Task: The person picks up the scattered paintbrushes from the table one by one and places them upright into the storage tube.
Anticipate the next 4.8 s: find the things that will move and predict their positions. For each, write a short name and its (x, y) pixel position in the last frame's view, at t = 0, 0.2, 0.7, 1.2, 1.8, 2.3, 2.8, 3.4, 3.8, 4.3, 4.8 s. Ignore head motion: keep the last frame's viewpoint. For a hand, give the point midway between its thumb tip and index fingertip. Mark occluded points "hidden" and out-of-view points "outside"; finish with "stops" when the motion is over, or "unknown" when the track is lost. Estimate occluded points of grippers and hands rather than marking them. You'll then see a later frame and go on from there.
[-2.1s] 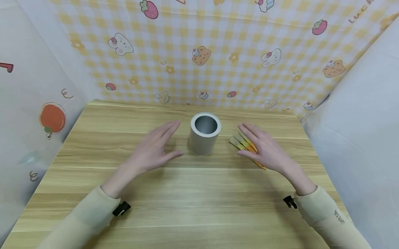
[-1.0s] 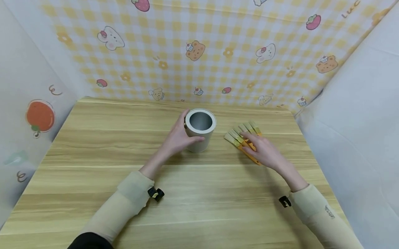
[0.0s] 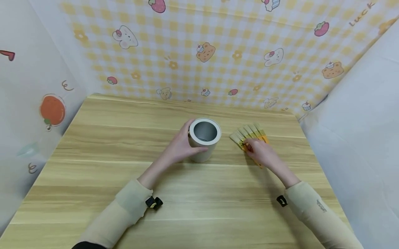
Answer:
white cylindrical storage tube: (203, 141) (203, 142) (201, 147) (201, 147) (200, 148) (200, 148) (198, 148) (200, 147) stops
orange-handled paintbrush: (244, 148) (244, 148) (245, 144) (247, 106) (216, 113) (204, 126) (198, 132) (198, 142) stops
left hand: (200, 134) (199, 136) (197, 141) stops
right hand: (243, 148) (242, 149) (244, 145) (244, 108) (214, 113) (203, 124) (197, 128) (217, 119) (234, 128) (245, 139) (246, 142)

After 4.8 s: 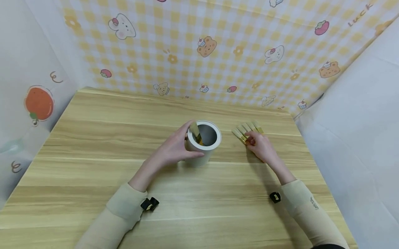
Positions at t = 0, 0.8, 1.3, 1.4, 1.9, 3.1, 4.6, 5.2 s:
orange-handled paintbrush: (247, 143) (246, 147) (245, 128) (244, 123) (234, 101) (203, 128) (202, 137) (202, 137)
right hand: (245, 140) (244, 143) (244, 123) (243, 118) (233, 97) (204, 122) (235, 126) (247, 134)

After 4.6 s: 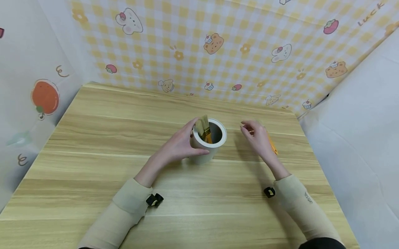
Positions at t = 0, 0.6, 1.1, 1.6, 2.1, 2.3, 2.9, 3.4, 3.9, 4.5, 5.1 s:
orange-handled paintbrush: (256, 141) (256, 141) (254, 140) (254, 141) (255, 134) (252, 128) (242, 106) (224, 110) (217, 120) (211, 132) (211, 133)
right hand: (240, 125) (252, 133) (253, 138) (254, 140) (254, 133) (251, 126) (241, 105) (224, 110) (218, 119) (217, 122) (237, 117)

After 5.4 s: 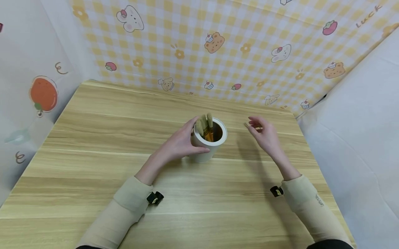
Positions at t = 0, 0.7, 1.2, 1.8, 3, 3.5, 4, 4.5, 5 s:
orange-handled paintbrush: hidden (258, 138) (257, 139) (258, 140) (234, 106) (224, 116) (220, 122) (215, 132) (215, 132)
right hand: (247, 122) (257, 134) (257, 136) (257, 137) (233, 107) (225, 117) (221, 122) (222, 122) (240, 119)

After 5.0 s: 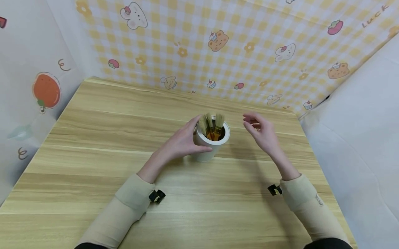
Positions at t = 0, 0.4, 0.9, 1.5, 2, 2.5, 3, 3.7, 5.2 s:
orange-handled paintbrush: (265, 137) (265, 137) (263, 135) (263, 137) (260, 136) (257, 123) (256, 106) (234, 107) (216, 132)
right hand: (242, 119) (256, 125) (261, 132) (262, 134) (262, 135) (256, 124) (253, 108) (233, 107) (241, 118)

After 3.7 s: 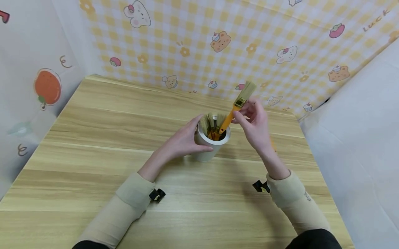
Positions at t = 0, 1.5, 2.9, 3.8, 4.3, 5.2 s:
orange-handled paintbrush: (236, 108) (217, 132) (217, 132) (217, 132) (217, 132) hidden
orange-handled paintbrush: hidden hidden (268, 136) (269, 132) (265, 110) (229, 116)
right hand: (235, 108) (242, 119) (267, 136) (268, 132) (263, 112) (229, 118)

